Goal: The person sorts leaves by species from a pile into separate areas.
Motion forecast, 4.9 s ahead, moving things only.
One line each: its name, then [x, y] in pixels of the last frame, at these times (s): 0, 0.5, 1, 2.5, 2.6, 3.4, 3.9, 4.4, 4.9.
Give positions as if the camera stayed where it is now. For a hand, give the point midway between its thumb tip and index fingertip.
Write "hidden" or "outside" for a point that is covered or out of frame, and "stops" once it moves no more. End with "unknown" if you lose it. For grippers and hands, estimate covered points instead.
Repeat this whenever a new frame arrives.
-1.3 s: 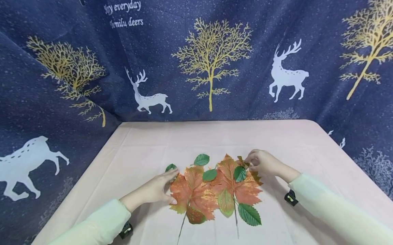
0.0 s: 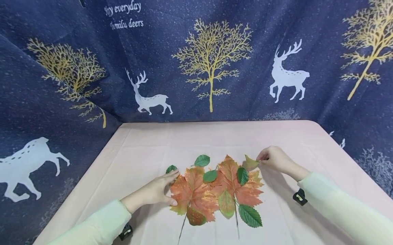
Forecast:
small olive-yellow leaf: [250, 163] [262, 151] [270, 146] [293, 140] stops
right hand: [260, 163] [270, 154] [278, 147] [304, 144] [305, 144] [308, 137] [304, 132] [286, 132] [264, 142]

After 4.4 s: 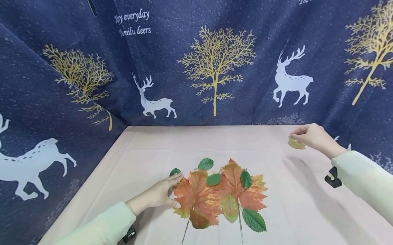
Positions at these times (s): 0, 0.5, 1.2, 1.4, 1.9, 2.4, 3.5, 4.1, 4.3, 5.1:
small yellow-green leaf with orange tinge: [230, 208] [230, 208] [230, 208] [230, 208] [230, 208] [230, 208] [230, 207] [233, 192] [237, 186] [249, 168]
right hand: [290, 136] [268, 145] [244, 171] [240, 178] [234, 190] [231, 197] [230, 197] [233, 183] [237, 178] [253, 162]

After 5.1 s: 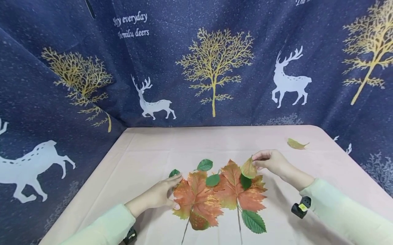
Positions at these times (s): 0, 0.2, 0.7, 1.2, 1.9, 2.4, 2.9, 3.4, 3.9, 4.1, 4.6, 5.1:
small yellow-green leaf with orange tinge: [248, 169] [252, 166] [260, 160] [267, 155] [291, 143] [290, 143] [287, 145] stops
right hand: [252, 163] [254, 159] [263, 154] [273, 152] [296, 142] [298, 144] [295, 145] [297, 143] [303, 143] [303, 142] [297, 142] [280, 141]

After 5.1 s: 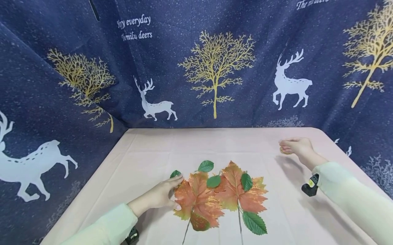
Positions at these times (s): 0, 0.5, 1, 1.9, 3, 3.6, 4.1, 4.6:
right hand: [281, 142] [270, 145] [258, 149] [232, 163] [211, 183] [202, 207] [202, 218] [203, 218]

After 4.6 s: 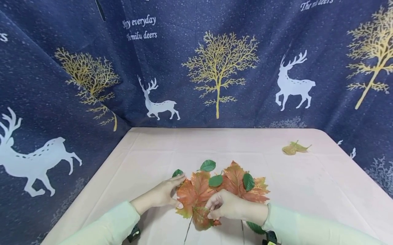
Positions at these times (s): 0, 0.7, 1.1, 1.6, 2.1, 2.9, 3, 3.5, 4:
small reddish-brown leaf: [201, 218] [206, 210] [212, 205] [224, 197] [232, 192] [250, 179] [254, 175] [262, 167] [273, 162]
right hand: [205, 216] [212, 209] [218, 204] [230, 195] [239, 191] [256, 178] [260, 175] [269, 165] [279, 161]

